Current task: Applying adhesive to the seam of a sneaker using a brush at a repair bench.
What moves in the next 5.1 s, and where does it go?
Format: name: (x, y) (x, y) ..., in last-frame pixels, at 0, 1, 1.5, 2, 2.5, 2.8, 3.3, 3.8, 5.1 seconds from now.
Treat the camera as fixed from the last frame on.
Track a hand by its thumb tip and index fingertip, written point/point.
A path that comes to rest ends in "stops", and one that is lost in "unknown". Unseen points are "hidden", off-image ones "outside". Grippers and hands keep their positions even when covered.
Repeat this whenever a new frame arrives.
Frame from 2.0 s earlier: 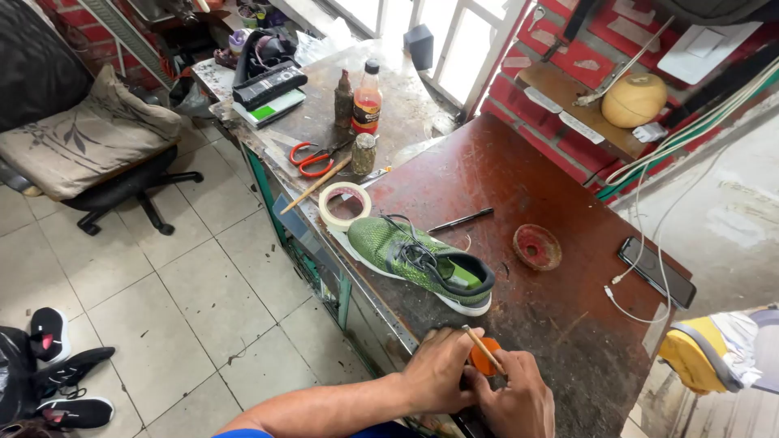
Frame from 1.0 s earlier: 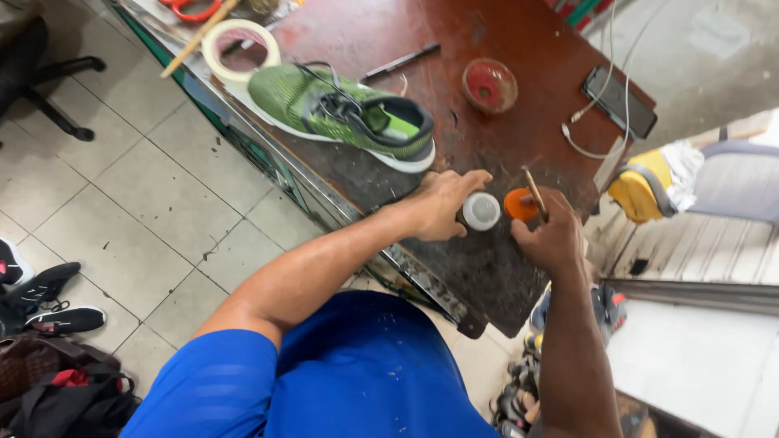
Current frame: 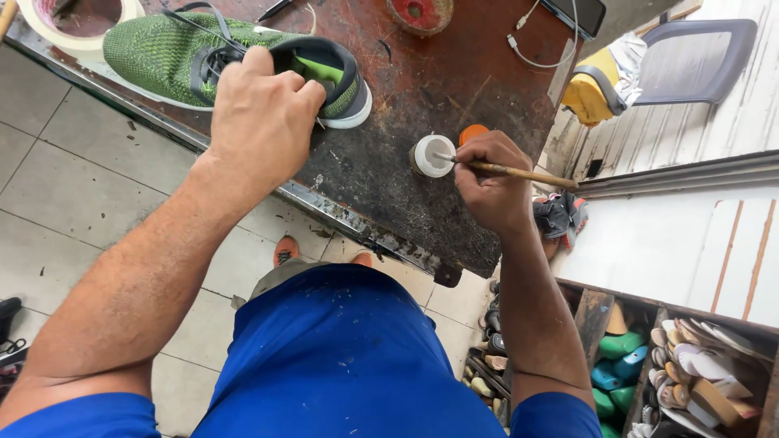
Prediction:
green sneaker: (231, 63) (301, 93) (310, 90) (295, 92) (301, 99) (304, 99) (309, 103) (316, 103) (305, 90)
wooden-handled brush: (509, 172) (541, 181) (539, 176) (466, 160) (467, 162) (473, 166) (465, 185) (450, 175) (381, 124)
left hand: (291, 107)/(294, 119) (296, 118)/(307, 121) (318, 129)/(298, 125) (316, 136)/(293, 130) (318, 138)/(291, 135) (318, 138)/(292, 135) (316, 137)/(290, 134) (317, 125)/(289, 122) (305, 109)/(290, 69)
right hand: (462, 161)/(460, 163) (565, 179)/(573, 164) (460, 170)/(492, 159) (386, 151)/(414, 148) (380, 145)/(408, 147) (388, 148)/(416, 150) (377, 167)/(404, 175) (428, 171)/(425, 176) (394, 137)/(407, 151)

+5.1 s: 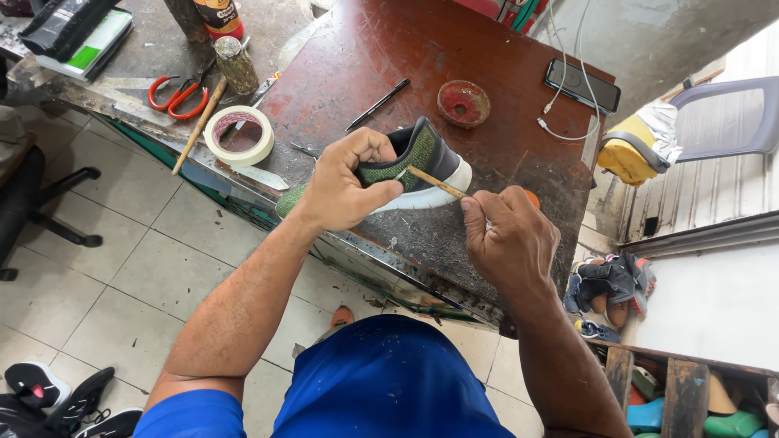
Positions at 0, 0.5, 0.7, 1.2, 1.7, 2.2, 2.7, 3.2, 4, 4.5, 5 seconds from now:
green sneaker: (396, 173) (400, 185) (398, 179) (399, 178) (398, 182) (396, 180) (395, 177) (398, 177) (409, 178) (409, 190) (402, 195)
wooden-handled brush: (455, 191) (464, 188) (465, 188) (465, 194) (465, 194) (462, 189) (466, 192) (466, 186) (472, 189) (615, 226) (543, 226)
left hand: (403, 185)/(393, 159) (398, 173)/(414, 154) (398, 149)/(417, 154) (397, 137)/(419, 151) (391, 149)/(413, 155) (386, 145)/(416, 153) (379, 132)/(408, 143) (385, 151)/(412, 153) (412, 185)/(414, 159) (423, 212)/(419, 184) (423, 221)/(417, 192)
right hand: (466, 199)/(475, 209) (471, 195)/(480, 207) (474, 193)/(474, 205) (469, 201)/(476, 199) (468, 197)/(478, 204) (470, 192)/(472, 204) (467, 197)/(477, 195) (473, 189)/(480, 198) (479, 199)/(481, 201) (622, 226)/(543, 212) (476, 216)/(492, 216)

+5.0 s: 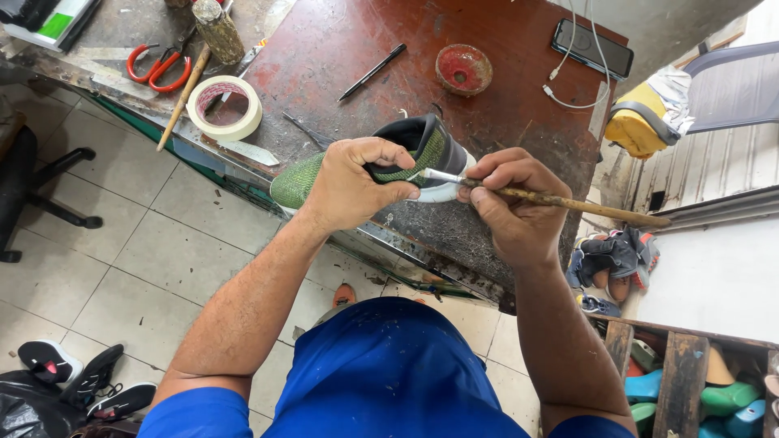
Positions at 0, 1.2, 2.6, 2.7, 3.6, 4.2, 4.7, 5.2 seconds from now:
green sneaker: (396, 168) (396, 170) (381, 160) (381, 159) (380, 160) (389, 162) (395, 162) (388, 159)
wooden-handled brush: (545, 198) (540, 195) (448, 181) (449, 180) (449, 177) (453, 177) (457, 174) (460, 170)
left hand: (418, 195)/(411, 164) (420, 189)/(410, 164) (383, 114)/(396, 135) (386, 113)/(397, 132) (385, 121)/(397, 137) (392, 133)/(402, 140) (399, 135)/(409, 136) (394, 121)/(405, 133)
right hand: (473, 189)/(490, 189) (473, 182)/(489, 187) (458, 189)/(456, 192) (456, 188)/(456, 189) (458, 185)/(460, 187) (462, 182)/(461, 195) (468, 176)/(471, 202) (468, 179)/(470, 177)

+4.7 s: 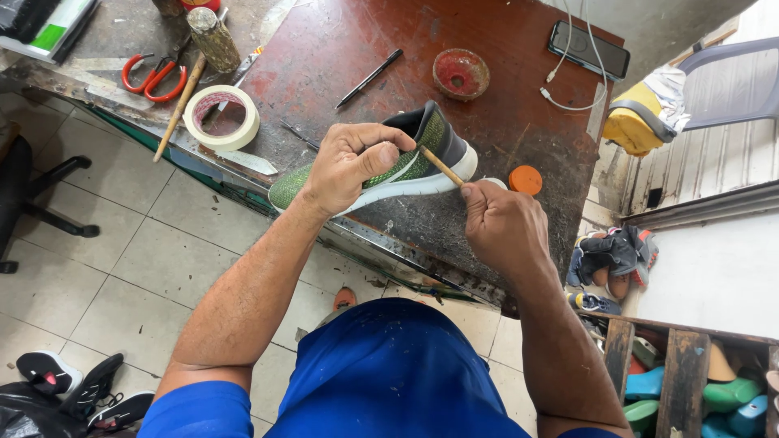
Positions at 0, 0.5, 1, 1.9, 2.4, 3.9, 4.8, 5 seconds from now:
green sneaker: (396, 170) (387, 167) (388, 167) (364, 188) (414, 150) (381, 159) stops
wooden-handled brush: (458, 180) (461, 177) (463, 174) (566, 178) (521, 230) (562, 152) (555, 206) (584, 199)
left hand: (399, 144)/(409, 144) (393, 129)/(405, 140) (392, 140)/(406, 146) (452, 248)/(431, 189) (416, 246)/(386, 205) (395, 263)/(357, 223) (383, 196)/(377, 177) (374, 190)/(372, 174)
right hand: (469, 182)/(473, 208) (469, 185)/(471, 183) (471, 178)/(471, 185) (534, 187)/(550, 181) (484, 242)/(495, 227) (583, 145)/(532, 142) (519, 200)/(523, 196) (550, 193)/(563, 193)

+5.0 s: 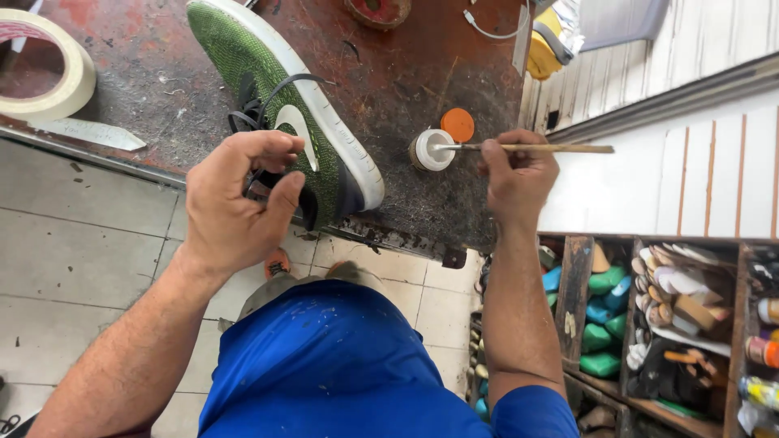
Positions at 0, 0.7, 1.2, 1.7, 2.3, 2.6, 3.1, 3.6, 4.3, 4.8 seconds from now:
wooden-handled brush: (523, 147) (556, 143) (464, 184) (428, 168) (425, 170) (425, 174) (425, 162) (431, 146) (423, 136) (424, 127)
left hand: (295, 167)/(288, 146) (289, 189)/(284, 166) (306, 164)/(306, 134) (300, 146)/(297, 115) (295, 145)/(292, 114) (296, 143)/(292, 114) (297, 127)/(293, 113) (299, 151)/(290, 108) (289, 118)/(285, 105) (294, 151)/(283, 98)
right hand: (489, 142)/(502, 142) (565, 145)/(571, 132) (430, 193)/(448, 181) (392, 174)/(412, 167) (384, 177)/(405, 171) (379, 179)/(400, 178) (380, 163)/(401, 166) (386, 142)/(407, 142) (382, 138)/(402, 131) (381, 127)/(402, 119)

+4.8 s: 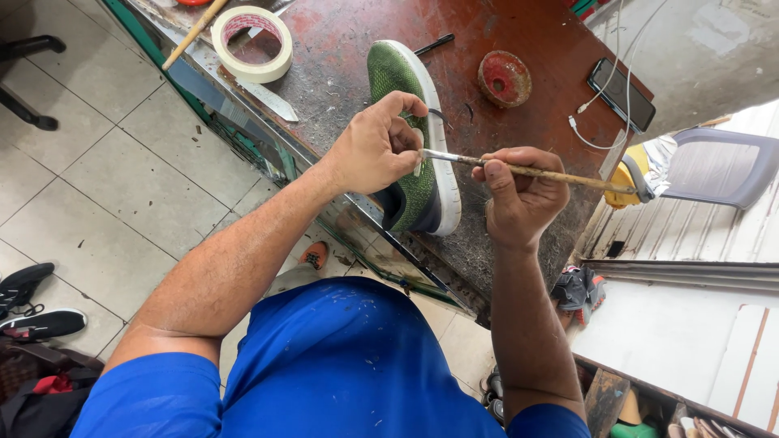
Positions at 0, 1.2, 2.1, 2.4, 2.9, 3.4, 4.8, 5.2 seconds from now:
wooden-handled brush: (528, 172) (516, 204) (480, 222) (487, 212) (454, 179) (457, 196) (460, 214) (464, 204)
left hand: (416, 157)/(427, 117) (418, 153)/(423, 120) (388, 212)/(383, 184) (379, 194)/(361, 165) (384, 169)/(387, 143) (388, 165)/(392, 142) stops
right hand: (494, 161)/(512, 161) (477, 192)/(493, 197) (473, 250)/(483, 225) (501, 220)/(488, 215) (463, 178)/(466, 180) (464, 196)/(467, 195) (467, 220)/(475, 213) (472, 209)/(477, 202)

